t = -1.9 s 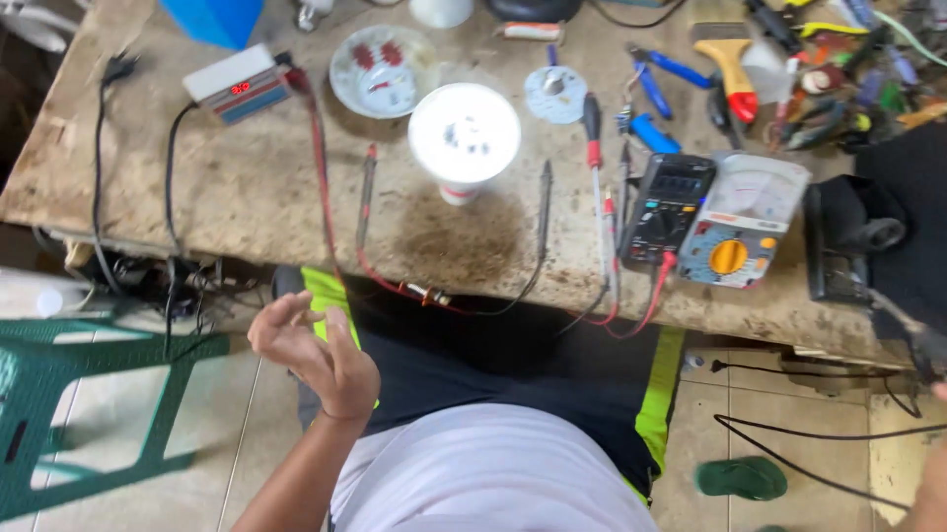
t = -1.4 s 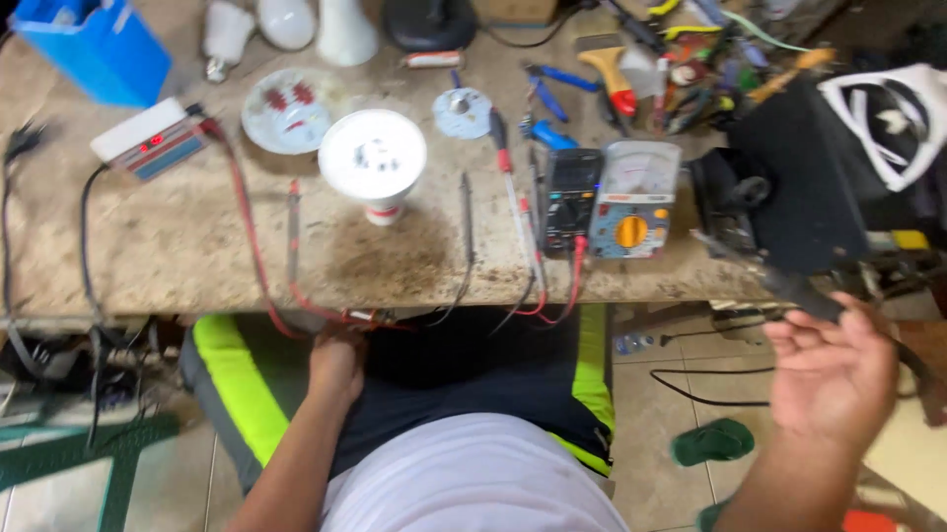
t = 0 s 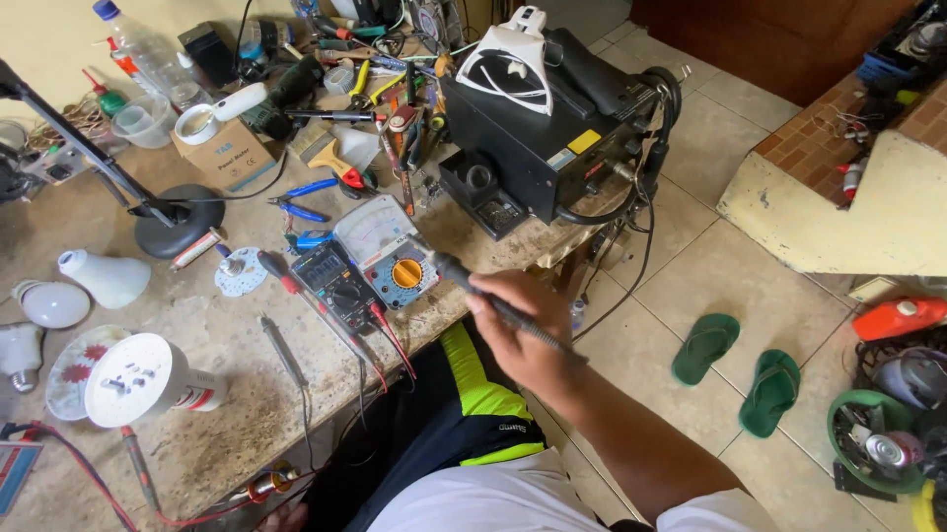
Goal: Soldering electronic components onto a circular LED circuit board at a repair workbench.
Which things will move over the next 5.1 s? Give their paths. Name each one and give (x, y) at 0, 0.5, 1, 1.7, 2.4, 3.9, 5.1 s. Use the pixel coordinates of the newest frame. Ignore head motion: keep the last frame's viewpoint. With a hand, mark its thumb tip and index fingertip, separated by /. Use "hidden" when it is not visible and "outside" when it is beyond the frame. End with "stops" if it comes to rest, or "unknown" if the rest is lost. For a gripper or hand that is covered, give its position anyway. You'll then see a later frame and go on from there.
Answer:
soldering iron with dark gray handle: (481, 294) (232, 492) (173, 512) (148, 368) (178, 251) (166, 265) (152, 267)
thin solder wire: hidden hidden outside (106, 442) outside (25, 390) (26, 386)
right hand: (474, 305)/(472, 290) outside outside (152, 420)/(154, 402) (170, 236)/(191, 230) (159, 243)/(177, 250) (143, 249)/(160, 258)

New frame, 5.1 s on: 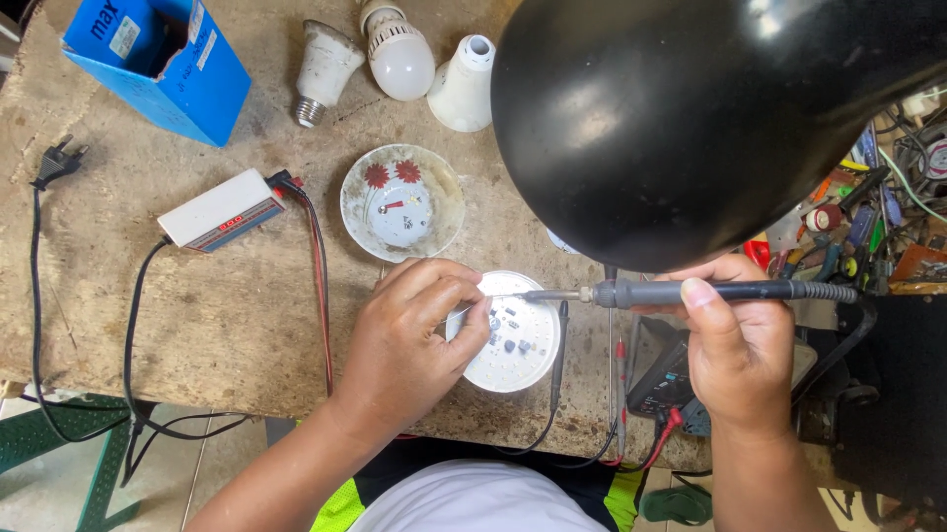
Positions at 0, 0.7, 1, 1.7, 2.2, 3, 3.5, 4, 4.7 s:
soldering iron with dark gray handle: (661, 293) (662, 295) (661, 301) (655, 343) (652, 344) (630, 378) (623, 379) (622, 379) (620, 390)
thin solder wire: (462, 307) (463, 309) (464, 309) (435, 308) (452, 310) (458, 306) (460, 305) hidden hidden
left hand: (480, 300)/(475, 308) (484, 300)/(480, 303) (487, 300)/(481, 303) (452, 306)/(440, 298) (463, 315)/(453, 312) (469, 305)/(469, 303) (472, 303)/(469, 299) (499, 401)/(430, 336) (402, 321)/(411, 340)
right hand: (693, 285)/(671, 287) (693, 291)/(676, 285) (695, 297)/(679, 288) (680, 355)/(679, 337) (678, 358)/(675, 341) (645, 406)/(654, 379) (640, 411)/(649, 382) (640, 416)/(646, 385) (636, 422)/(643, 398)

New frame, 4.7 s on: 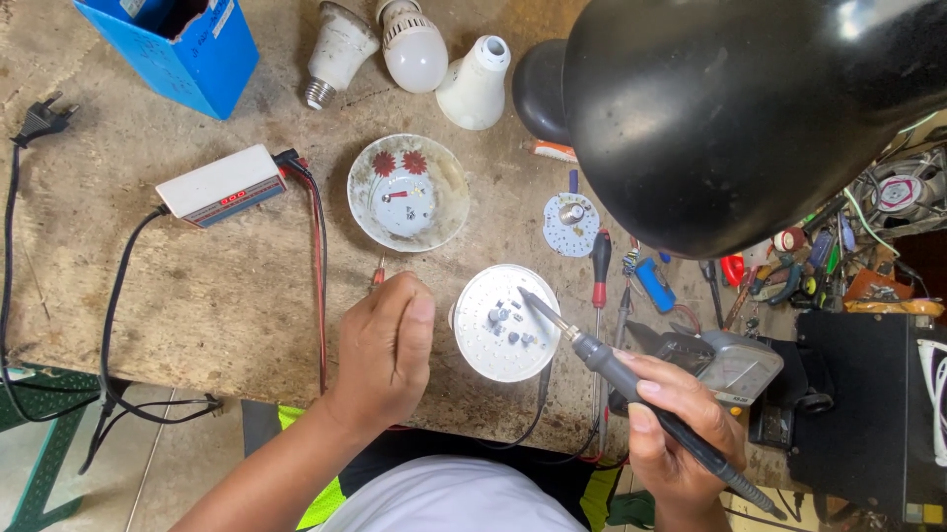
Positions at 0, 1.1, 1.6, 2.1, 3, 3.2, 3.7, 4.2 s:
soldering iron with dark gray handle: (623, 380) (623, 376) (624, 377) (624, 377) (623, 378) (623, 379) (620, 384) (605, 400)
left hand: (420, 303)/(423, 325) (495, 290)/(483, 290) (497, 287)/(485, 287) (448, 305)/(436, 310) (518, 394)/(443, 328) stops
right hand: (639, 409)/(644, 388) (639, 404)/(645, 382) (640, 405)/(645, 382) (640, 406)/(645, 383) (638, 407)/(645, 382) (638, 408)/(646, 384) (633, 413)/(640, 385) (615, 434)/(624, 403)

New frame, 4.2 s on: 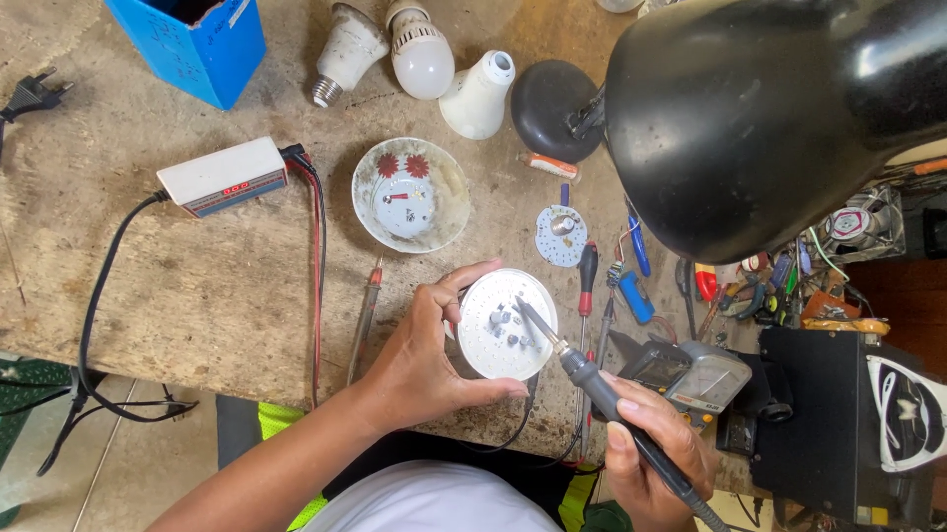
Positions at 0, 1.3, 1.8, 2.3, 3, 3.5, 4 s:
soldering iron with dark gray handle: (607, 398) (632, 371) (631, 371) (629, 369) (623, 383) (618, 386) (638, 385)
thin solder wire: hidden (462, 288) (498, 288) (484, 288) (453, 359) (429, 412) (426, 416)
left hand: (521, 391)/(453, 325) (477, 291)/(465, 287) (489, 292)/(482, 288) (494, 290)/(485, 291) (499, 368)/(454, 317) (505, 384)/(443, 306) (509, 390)/(450, 311)
right hand: (617, 429)/(624, 401) (648, 395)/(650, 374) (647, 393)/(649, 372) (647, 393)/(650, 370) (634, 407)/(640, 383) (631, 412)/(638, 388) (655, 409)/(664, 390)

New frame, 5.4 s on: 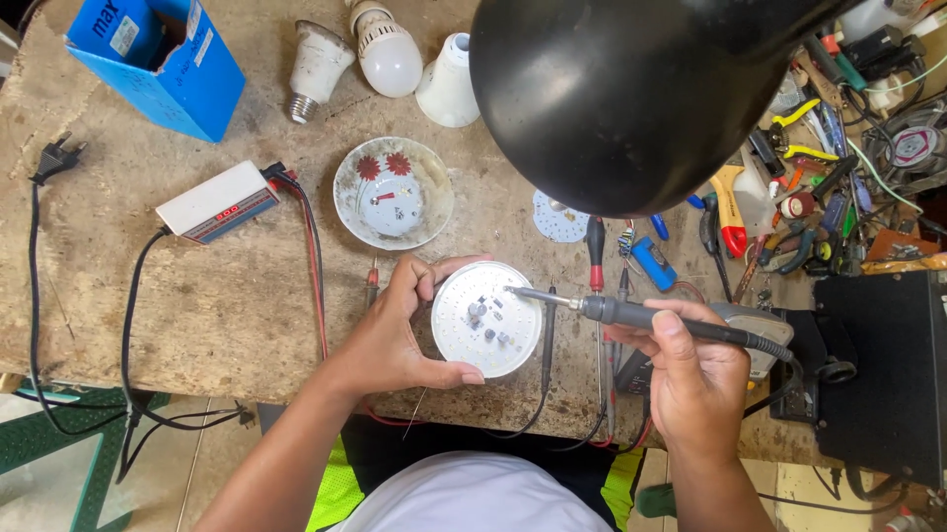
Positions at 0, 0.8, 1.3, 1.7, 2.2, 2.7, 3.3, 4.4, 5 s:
soldering iron with dark gray handle: (645, 316) (633, 297) (640, 303) (640, 306) (638, 303) (638, 296) (638, 292) (636, 283) (598, 358)
thin solder wire: (417, 406) (400, 396) (418, 334) (431, 287) (456, 287) (484, 281) (487, 279) (397, 424) (422, 363)
white bulb with circular LED board: (487, 318) (475, 309) (480, 311) (480, 311) (480, 311) (480, 311) (480, 311) (469, 310) (467, 317)
left hand: (477, 375)/(421, 302) (465, 362)/(411, 293) (435, 344)/(392, 298) (443, 290)/(434, 289) (459, 286)/(451, 295) (472, 281)/(464, 288) (477, 281)/(467, 289) (500, 388)/(424, 315) (512, 380)/(424, 324)
right hand: (666, 319)/(649, 306) (660, 295)/(642, 289) (664, 302)/(649, 291) (663, 306)/(648, 295) (661, 302)/(645, 292) (661, 288)/(638, 286) (660, 289)/(646, 279) (656, 279)/(645, 269) (606, 381)/(619, 349)

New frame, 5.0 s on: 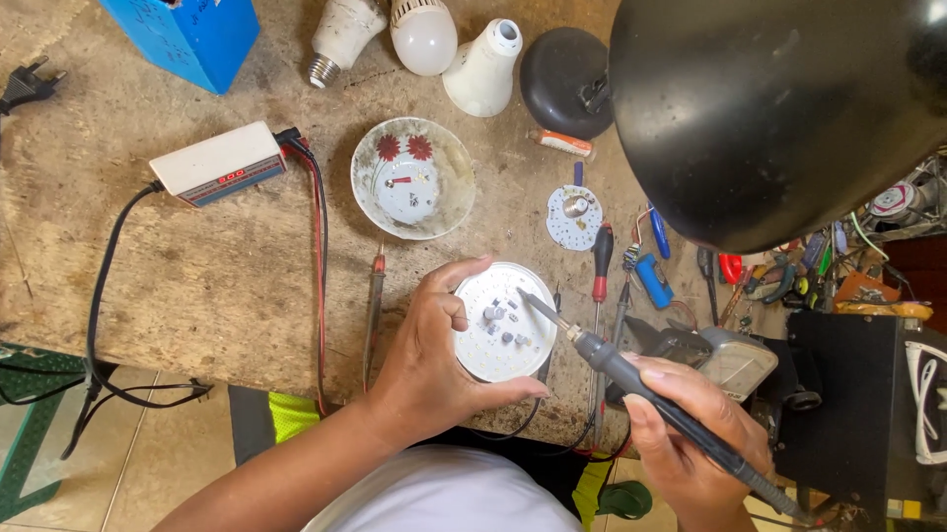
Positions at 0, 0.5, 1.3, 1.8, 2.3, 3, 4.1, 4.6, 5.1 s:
soldering iron with dark gray handle: (629, 377) (617, 381) (602, 397) (599, 398) (588, 407) (597, 404) (599, 402) (588, 406) (602, 393)
thin solder wire: (452, 367) (473, 321) (475, 319) (476, 319) (473, 320) hidden hidden hidden hidden
right hand: (635, 400)/(652, 370) (623, 407)/(636, 378) (601, 424)/(614, 400) (596, 433)/(610, 402) (581, 436)/(597, 408) (591, 437)/(605, 404) (596, 437)/(609, 408) (577, 435)/(601, 410) (604, 430)/(613, 397)

